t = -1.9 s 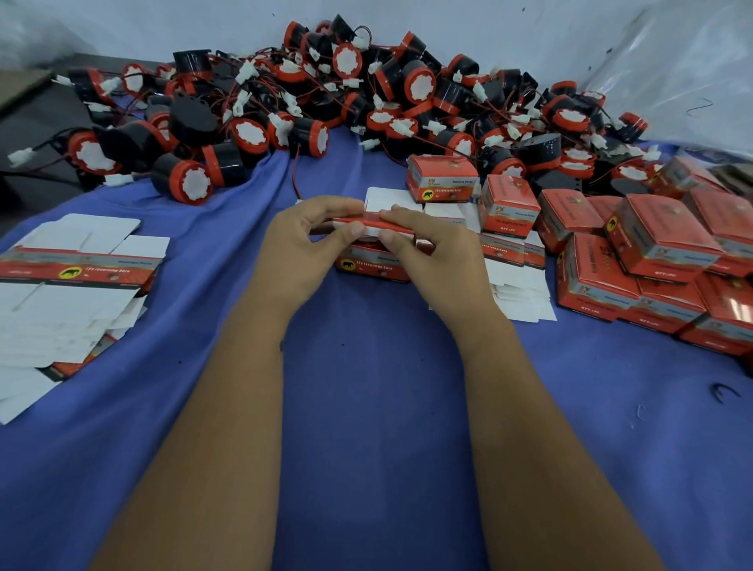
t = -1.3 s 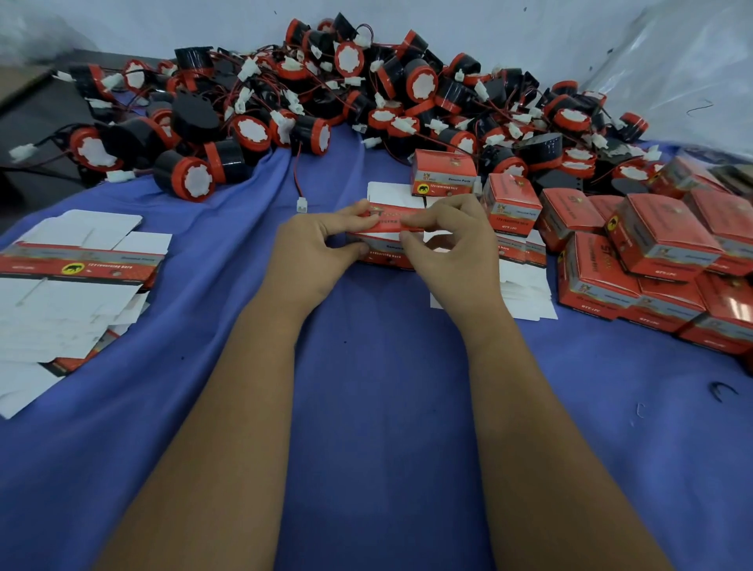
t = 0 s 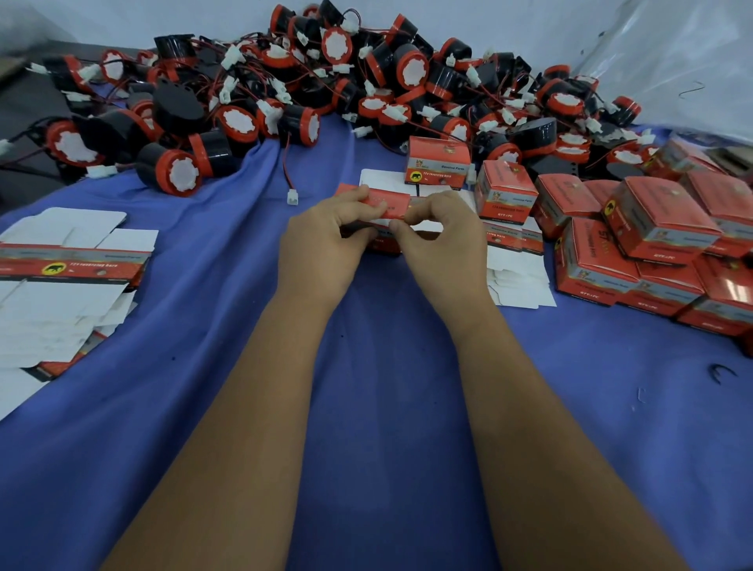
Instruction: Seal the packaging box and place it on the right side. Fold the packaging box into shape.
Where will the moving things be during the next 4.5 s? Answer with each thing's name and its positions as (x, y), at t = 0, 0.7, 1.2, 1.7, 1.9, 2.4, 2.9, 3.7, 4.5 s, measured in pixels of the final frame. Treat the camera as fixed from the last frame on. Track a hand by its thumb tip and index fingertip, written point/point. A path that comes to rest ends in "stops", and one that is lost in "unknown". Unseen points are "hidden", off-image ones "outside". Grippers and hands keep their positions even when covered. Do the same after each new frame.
red packaging box: (374, 215) (392, 182) (492, 196) (501, 209) stops
red packaging box with white flaps: (402, 188) (402, 188) (402, 188) (389, 206) (368, 190) (369, 192) (347, 200) (392, 186) (386, 203)
left hand: (367, 228)/(378, 200) (372, 200)/(356, 132) (394, 249)/(382, 229) (343, 211)/(352, 206) (326, 202)/(339, 173) (348, 212)/(355, 167) (302, 200)/(309, 145) (379, 170)/(363, 125) (314, 150)/(366, 146)
right hand: (394, 222)/(405, 217) (398, 215)/(422, 183) (486, 214)/(494, 179) (399, 225)/(402, 221) (400, 214)/(391, 212) (421, 200)/(408, 171) (397, 211)/(384, 153) (375, 193)/(398, 153) (398, 190)/(391, 179)

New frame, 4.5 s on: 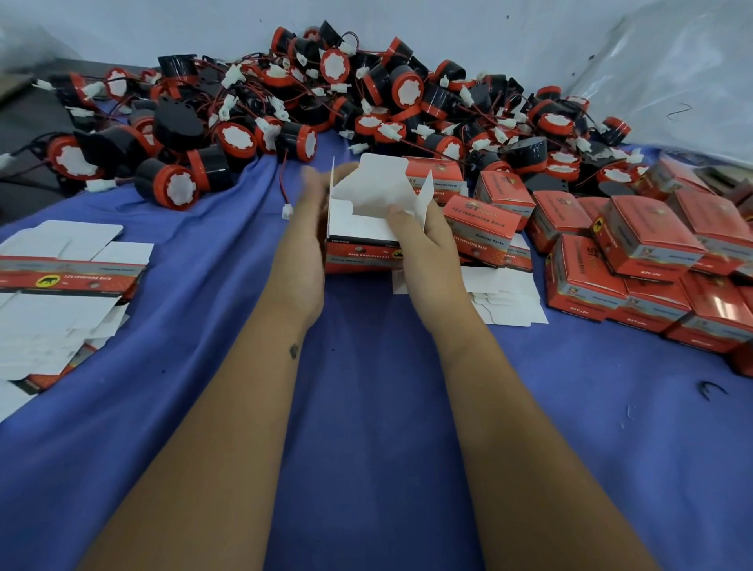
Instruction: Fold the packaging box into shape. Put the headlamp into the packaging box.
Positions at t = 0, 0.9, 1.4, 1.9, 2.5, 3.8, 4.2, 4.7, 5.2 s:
black and red headlamp: (167, 185) (167, 185) (167, 185) (167, 185) (167, 185) (167, 185) (167, 185) (182, 188) (221, 159)
left hand: (307, 167)/(358, 164) (348, 207)/(351, 179) (338, 213)/(359, 182) (367, 225)/(368, 190) (381, 207)/(385, 178) (352, 215)/(337, 177) (213, 183)/(191, 139) (198, 190)/(183, 172) (177, 158)/(197, 155)
right hand: (389, 207)/(382, 196) (388, 217)/(380, 186) (387, 215)/(375, 193) (396, 229)/(395, 198) (428, 182)/(388, 191) (386, 235)/(402, 226) (290, 286)/(288, 283) (285, 280)/(282, 281) (290, 270)/(280, 254)

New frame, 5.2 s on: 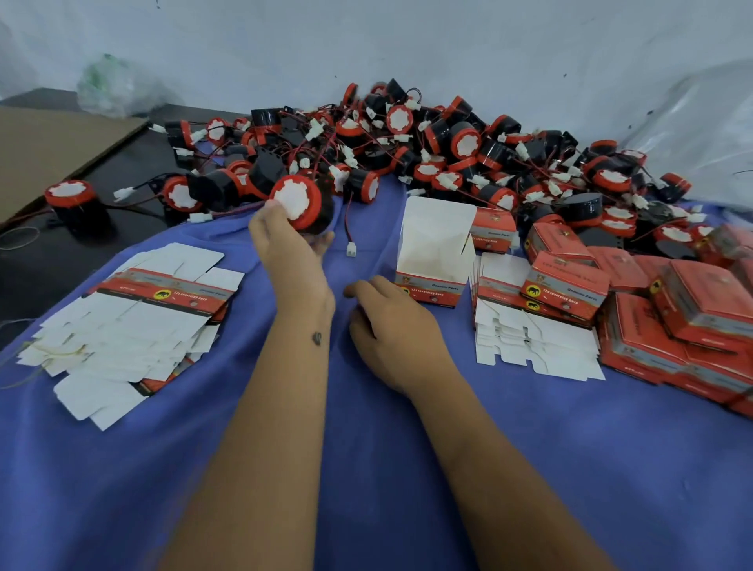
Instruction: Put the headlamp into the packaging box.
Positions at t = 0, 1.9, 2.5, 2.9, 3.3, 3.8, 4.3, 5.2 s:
red packaging box with white flaps: (433, 261) (433, 268) (440, 271) (441, 268) (433, 274) (441, 274) (438, 272) (445, 277)
black and red headlamp: (301, 204) hidden hidden (422, 274) stops
left hand: (273, 206)/(289, 203) (450, 284)/(391, 213) (407, 277)/(426, 242) (428, 263)/(431, 247) (413, 260)/(419, 244) (429, 275)/(438, 250) (427, 273)/(425, 254) (444, 271)/(431, 264)

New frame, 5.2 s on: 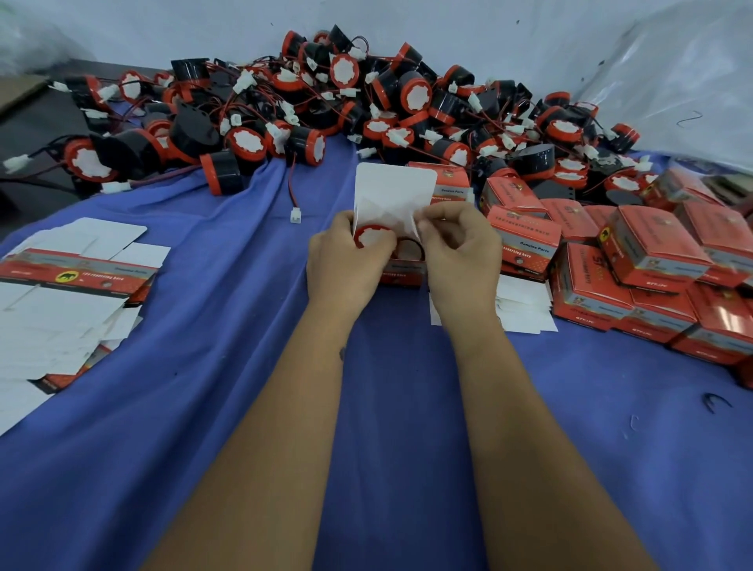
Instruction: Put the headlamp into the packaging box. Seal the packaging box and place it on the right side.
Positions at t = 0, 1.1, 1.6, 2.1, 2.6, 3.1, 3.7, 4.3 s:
red packaging box with white flaps: (392, 235) (380, 250) stops
left hand: (391, 229)/(379, 224) (353, 236)/(374, 220) (362, 238)/(379, 218) (363, 253)/(370, 211) (354, 236)/(365, 207) (347, 233)/(359, 212) (370, 253)/(378, 233) (371, 253)/(379, 226)
right hand: (423, 224)/(421, 212) (394, 238)/(399, 205) (394, 239)/(391, 213) (384, 249)/(389, 220) (405, 236)/(396, 220) (404, 240)/(400, 223) (409, 246)/(402, 229) (415, 245)/(401, 239)

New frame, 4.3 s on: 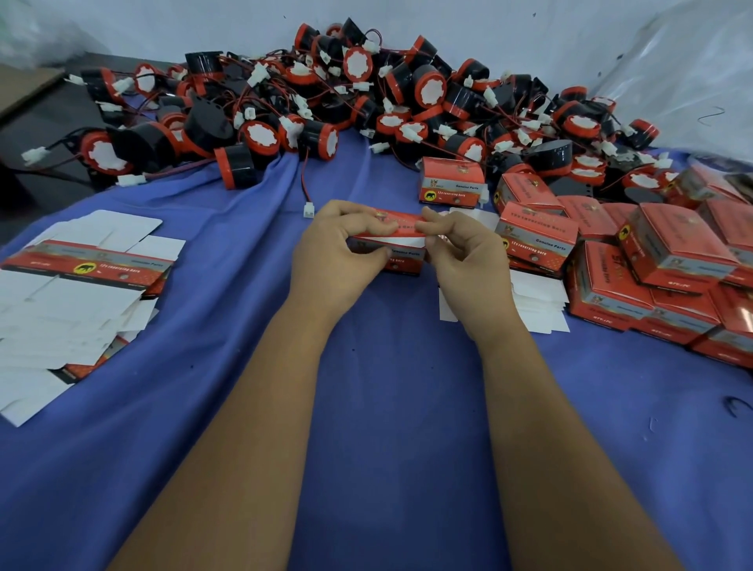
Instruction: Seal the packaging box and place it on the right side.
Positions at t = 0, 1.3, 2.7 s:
red packaging box with white flaps: (393, 240) (400, 238) (421, 214)
left hand: (385, 249)/(395, 221) (385, 244)/(391, 224) (401, 216)/(388, 174)
right hand: (430, 241)/(416, 234) (424, 242)/(421, 221) (406, 240)/(432, 204)

